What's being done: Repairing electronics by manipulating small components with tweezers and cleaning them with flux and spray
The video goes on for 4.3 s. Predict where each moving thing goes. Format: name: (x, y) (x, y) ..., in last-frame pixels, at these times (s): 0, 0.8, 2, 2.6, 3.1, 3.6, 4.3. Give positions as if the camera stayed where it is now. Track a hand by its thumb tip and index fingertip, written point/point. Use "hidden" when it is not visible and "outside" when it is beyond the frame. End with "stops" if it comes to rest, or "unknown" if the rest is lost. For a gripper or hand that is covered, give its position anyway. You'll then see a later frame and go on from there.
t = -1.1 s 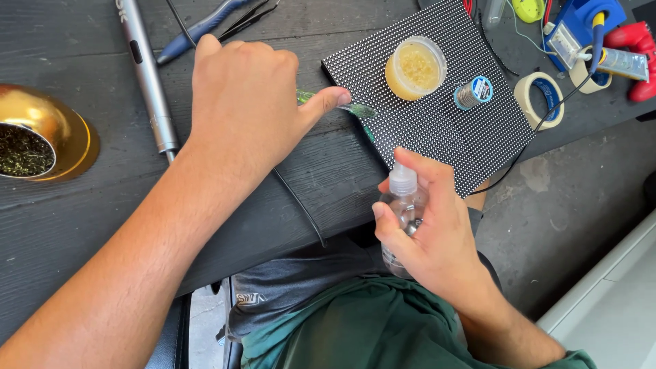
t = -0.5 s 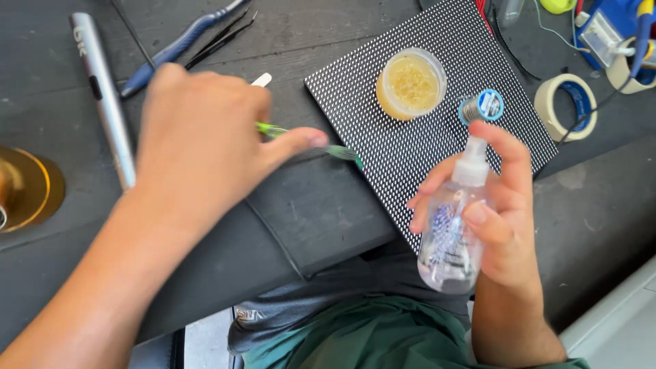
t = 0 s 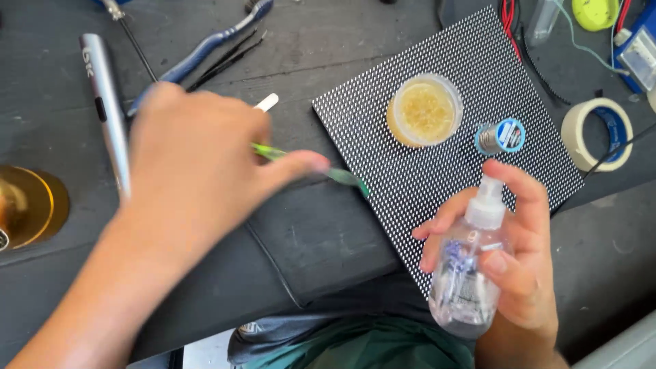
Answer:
green toothbrush: (269, 152) (281, 153) (295, 167) (271, 97) (290, 87) (286, 94) (286, 94)
clear spray bottle: (472, 264) (468, 269) (462, 267) (644, 258) outside (649, 154) (649, 154)
round tub of yellow flux: (424, 111) (424, 111) (424, 111) (424, 111) (424, 111) (424, 111) (431, 170)
silver tweezers: (262, 106) (262, 106) (262, 106) (262, 106) (262, 106) (262, 106) (278, 130)
left hand: (325, 166)/(244, 174) (347, 179)/(262, 177) (358, 197)/(278, 198) (282, 129)/(268, 105) (292, 136)/(291, 127) (247, 139)/(244, 130) (286, 128)/(283, 122)
right hand: (487, 255)/(492, 171) (494, 262)/(492, 177) (499, 283)/(491, 186) outside outside outside (430, 207)/(480, 120)

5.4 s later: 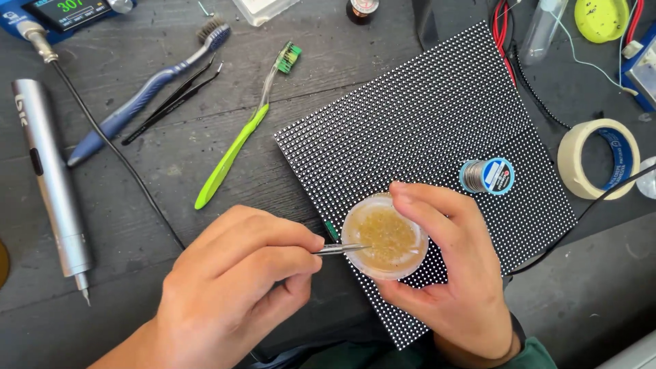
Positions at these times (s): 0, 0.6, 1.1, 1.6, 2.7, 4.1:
round tub of yellow flux: (384, 237) (385, 237) (386, 237) (390, 230) (400, 185) (400, 185)
silver tweezers: (326, 249) (327, 252) (326, 252) (310, 247) (261, 229) (251, 192)
left hand: (310, 257)/(314, 267) (310, 270)/(317, 269) (308, 271)/(316, 270) (289, 246)/(286, 263) (239, 238)/(230, 248) (243, 223)/(225, 239)
right hand: (374, 259)/(400, 201) (372, 257)/(399, 200) (370, 259)/(399, 201) (367, 258)/(410, 193) (302, 327)/(329, 293) (487, 213)/(513, 189)

